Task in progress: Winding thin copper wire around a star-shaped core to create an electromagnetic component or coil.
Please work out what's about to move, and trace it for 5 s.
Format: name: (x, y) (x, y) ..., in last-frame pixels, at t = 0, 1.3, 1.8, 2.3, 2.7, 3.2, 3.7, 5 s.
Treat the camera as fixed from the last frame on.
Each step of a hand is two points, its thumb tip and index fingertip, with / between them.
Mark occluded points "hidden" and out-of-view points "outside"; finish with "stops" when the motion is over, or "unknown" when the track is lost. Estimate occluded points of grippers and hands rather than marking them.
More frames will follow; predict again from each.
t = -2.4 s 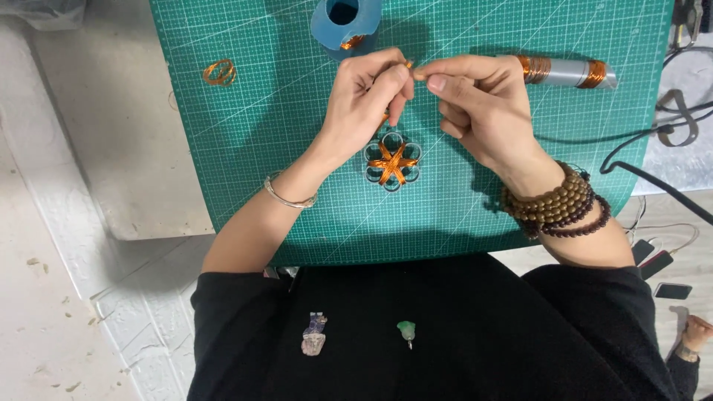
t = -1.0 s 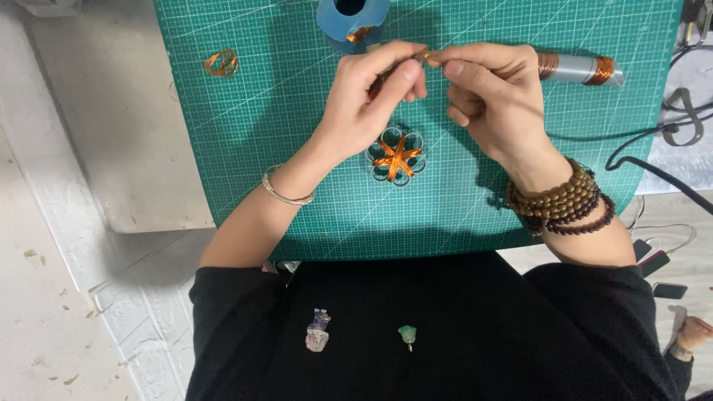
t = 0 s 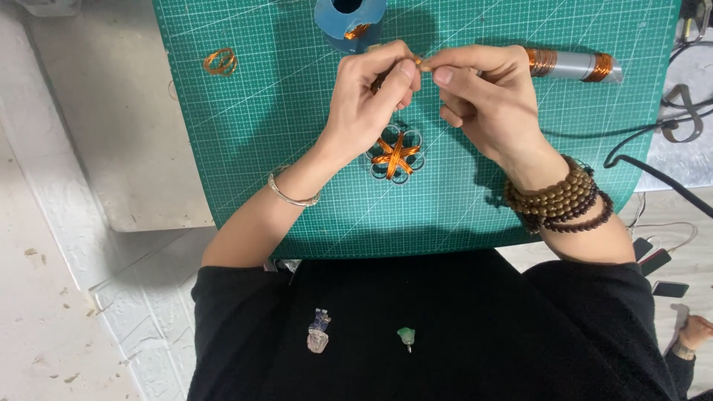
left hand: (412, 62)/(414, 95) (416, 64)/(419, 77) (424, 72)/(419, 67) (408, 66)/(422, 83) (411, 66)/(428, 66) (413, 60)/(413, 91) (409, 65)/(413, 94) (412, 69)/(411, 91)

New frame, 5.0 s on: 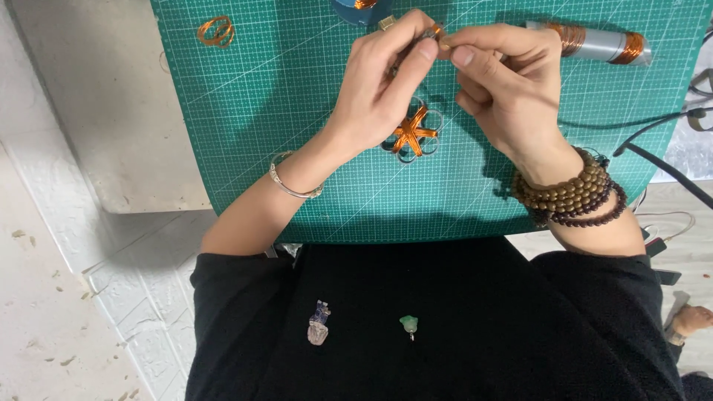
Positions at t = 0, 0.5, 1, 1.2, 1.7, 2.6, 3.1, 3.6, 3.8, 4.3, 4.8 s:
left hand: (432, 43)/(428, 68) (435, 39)/(413, 74) (424, 44)/(434, 59) (429, 47)/(435, 54) (438, 52)/(441, 42) (424, 46)/(430, 66) (436, 50)/(438, 47) (422, 48)/(426, 68) (427, 46)/(416, 74) (427, 43)/(414, 76) (431, 55)/(436, 60)
right hand: (460, 50)/(444, 44) (459, 56)/(443, 46) (462, 48)/(445, 40) (462, 48)/(448, 38) (464, 51)/(449, 41) (458, 58)/(442, 45) (463, 53)/(448, 41) (453, 58)/(440, 47) (451, 63)/(437, 51) (451, 61)/(436, 50) (457, 57)/(443, 45)

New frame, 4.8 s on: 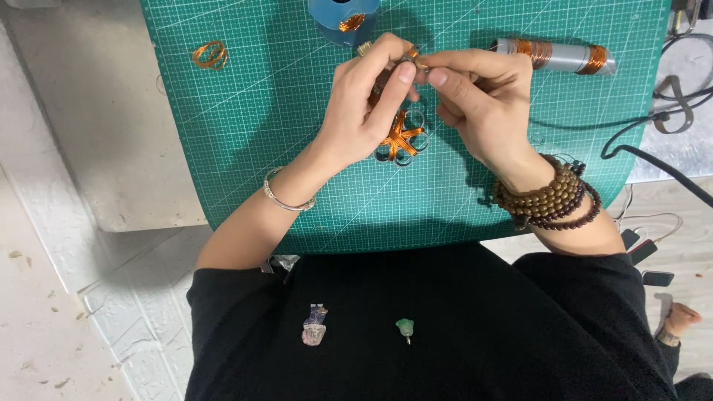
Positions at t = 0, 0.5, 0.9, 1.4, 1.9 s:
small metal core wound with copper wire: (399, 67) (400, 62) (395, 63) (386, 73) (348, 65)
left hand: (409, 71)/(415, 75) (402, 60)/(425, 57) (409, 55)/(422, 56) (404, 63)/(408, 68) (360, 58)/(369, 51)

